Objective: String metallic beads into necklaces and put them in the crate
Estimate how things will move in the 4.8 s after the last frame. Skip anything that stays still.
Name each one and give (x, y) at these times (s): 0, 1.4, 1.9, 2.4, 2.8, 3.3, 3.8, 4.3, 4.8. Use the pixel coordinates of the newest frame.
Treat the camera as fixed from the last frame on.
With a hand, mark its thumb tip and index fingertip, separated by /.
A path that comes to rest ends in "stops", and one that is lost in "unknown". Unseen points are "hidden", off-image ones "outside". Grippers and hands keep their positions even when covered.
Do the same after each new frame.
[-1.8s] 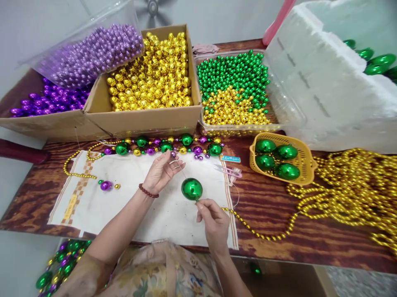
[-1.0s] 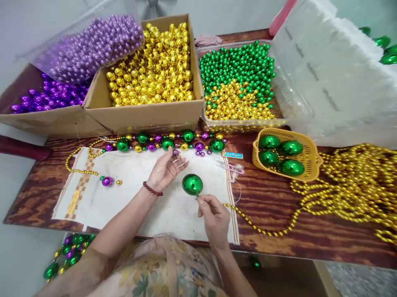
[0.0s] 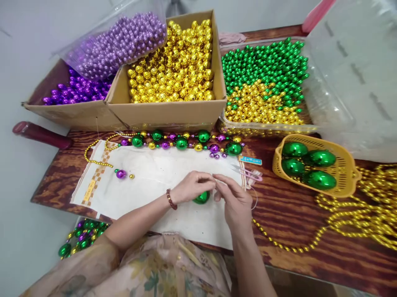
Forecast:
long beading needle: hidden hidden (226, 183) (201, 171) (200, 174) (191, 175) (193, 175) (193, 176) (189, 174)
large green bead: (201, 196) (124, 182) stops
medium gold bead: hidden hidden hidden (185, 129) (189, 152) (184, 147) (189, 154) (188, 158) (182, 154)
left hand: (214, 183)/(214, 190) (146, 164)/(146, 161) (169, 100)/(167, 94) (188, 136)/(188, 119) (190, 158)/(192, 144) (182, 147)/(183, 137) (189, 154)/(189, 145) (187, 164)/(187, 148) (181, 157)/(180, 144)

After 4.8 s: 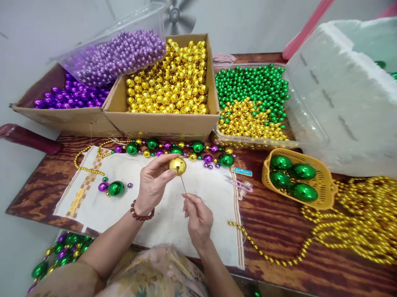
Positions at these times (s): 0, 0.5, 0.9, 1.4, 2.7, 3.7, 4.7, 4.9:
long beading needle: (184, 184) (179, 184) (184, 163) (195, 175) (227, 190) (202, 182) (208, 175) (207, 180)
medium gold bead: (177, 166) (174, 162) (186, 173) (196, 188) (225, 206) (208, 199) (205, 193) (209, 200)
small green bead: hidden hidden hidden hidden hidden (199, 155) (209, 180) (211, 191)
left hand: (177, 170)/(176, 156) (174, 165)/(172, 154) (188, 178)/(186, 166) (196, 190)/(197, 180) (231, 117)/(232, 120) (200, 151)/(201, 152) (212, 178)/(210, 176) (215, 191)/(214, 188)
right hand: (188, 200)/(181, 196) (185, 201)/(178, 198) (188, 187)/(183, 187) (196, 198)/(194, 197) (228, 215)/(222, 218) (213, 215)/(208, 215) (205, 207)/(203, 205) (210, 208)/(207, 210)

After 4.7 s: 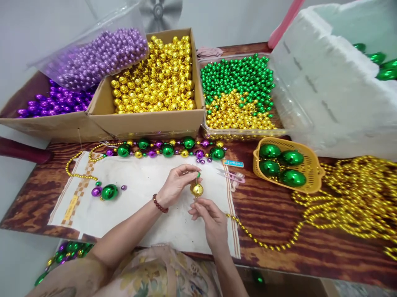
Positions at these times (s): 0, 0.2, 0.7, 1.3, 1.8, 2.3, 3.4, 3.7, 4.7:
long beading needle: (199, 171) (199, 175) (208, 177) (184, 169) (182, 171) (176, 176) (180, 177) (183, 179) (202, 173)
medium gold bead: (197, 189) (203, 195) (212, 197) (185, 185) (183, 189) (182, 197) (183, 195) (184, 193) (179, 193)
small green bead: (198, 175) (204, 186) (211, 189) (184, 178) (181, 180) (178, 188) (181, 186) (182, 186) (185, 185)
medium purple bead: hidden hidden hidden hidden hidden (157, 156) (170, 158) (176, 166) (196, 177)
left hand: (200, 173)/(200, 172) (205, 186)/(205, 183) (169, 102)/(171, 100) (94, 104)/(91, 110) (81, 86)/(76, 86) (153, 153)/(161, 148) (165, 158)/(169, 146) (172, 170)/(175, 156) (198, 169)/(204, 172)
right hand: (197, 202)/(196, 201) (203, 203)/(201, 205) (211, 205)/(207, 210) (189, 193)/(187, 199) (187, 198)/(185, 202) (188, 208)/(187, 212) (188, 203)/(186, 207) (187, 200)/(185, 204) (205, 179)/(202, 175)

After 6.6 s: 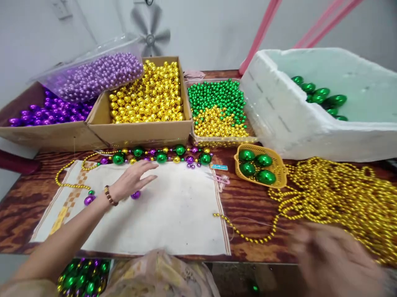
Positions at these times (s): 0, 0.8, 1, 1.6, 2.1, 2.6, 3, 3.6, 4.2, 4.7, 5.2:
long beading needle: (267, 224) (219, 185) (215, 181) (205, 184) (223, 197) (226, 206) (247, 197) (219, 180) (199, 183) (181, 185) (183, 186)
small gold bead: hidden hidden (213, 146) (199, 154) (220, 207) (222, 216) (241, 205) (214, 188) (200, 199) (187, 201) (185, 196)
large green bead: (247, 169) (247, 169) (247, 169) (247, 169) (247, 169) (257, 169) (226, 169) (200, 182) (185, 171) (174, 157) (182, 168)
left hand: (155, 177)/(158, 168) (222, 130)/(222, 130) (214, 143)/(216, 143) (202, 151)/(204, 152) (245, 170)/(244, 170) (259, 176)/(256, 164) (229, 170)/(229, 163) (201, 190)/(202, 173) (184, 176)/(185, 163) (170, 153)/(171, 146) (176, 166)/(178, 156)
right hand: (283, 222)/(284, 221) (220, 204)/(213, 198) (218, 204)/(211, 197) (212, 205)/(204, 199) (219, 215)/(212, 215) (222, 220)/(215, 221) (238, 209)/(231, 209) (209, 193)/(206, 193) (200, 200)/(196, 200) (189, 207)/(184, 209) (186, 201)/(182, 202)

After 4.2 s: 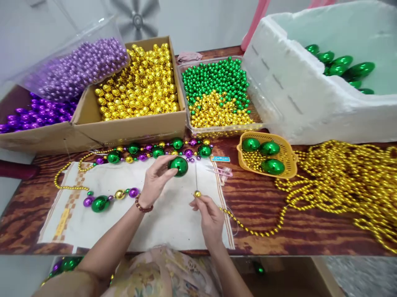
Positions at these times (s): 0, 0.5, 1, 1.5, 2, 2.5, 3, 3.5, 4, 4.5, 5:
long beading needle: (196, 177) (178, 181) (180, 182) (178, 185) (173, 181) (174, 180) (173, 182) (175, 184) (168, 182) (169, 187) (166, 183)
small gold bead: (197, 195) (184, 198) (181, 192) (181, 193) (177, 189) (178, 189) (177, 190) (177, 190) (171, 192) stops
large green bead: (178, 167) (165, 153) (174, 165) (169, 169) (164, 164) (163, 163) (162, 166) (165, 168) (157, 162) (161, 169) (157, 164)
left hand: (177, 173)/(177, 159) (158, 150)/(161, 141) (166, 164)/(169, 151) (161, 171)/(164, 156) (157, 164)/(158, 152) (155, 162)/(157, 152) (154, 166)/(155, 153) (158, 171)/(159, 155) (152, 161)/(152, 151) (161, 173)/(158, 157) (154, 164)/(153, 153)
right hand: (198, 196)/(193, 196) (186, 204)/(182, 206) (183, 198)/(179, 199) (183, 199)/(178, 200) (180, 196)/(175, 198) (181, 195)/(176, 199) (180, 195)/(175, 198) (178, 196)/(173, 199) (172, 197)/(168, 198) stops

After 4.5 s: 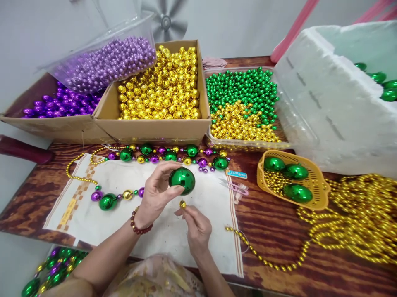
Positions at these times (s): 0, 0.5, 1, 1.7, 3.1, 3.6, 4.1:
large green bead: (182, 181) (177, 173) (177, 175) (179, 180) (171, 168) (177, 176) (175, 173)
left hand: (182, 186)/(180, 168) (175, 175)/(174, 161) (175, 177)/(175, 162) (184, 196)/(182, 167) (168, 172)/(169, 155) (175, 181)/(173, 163) (176, 178)/(171, 162)

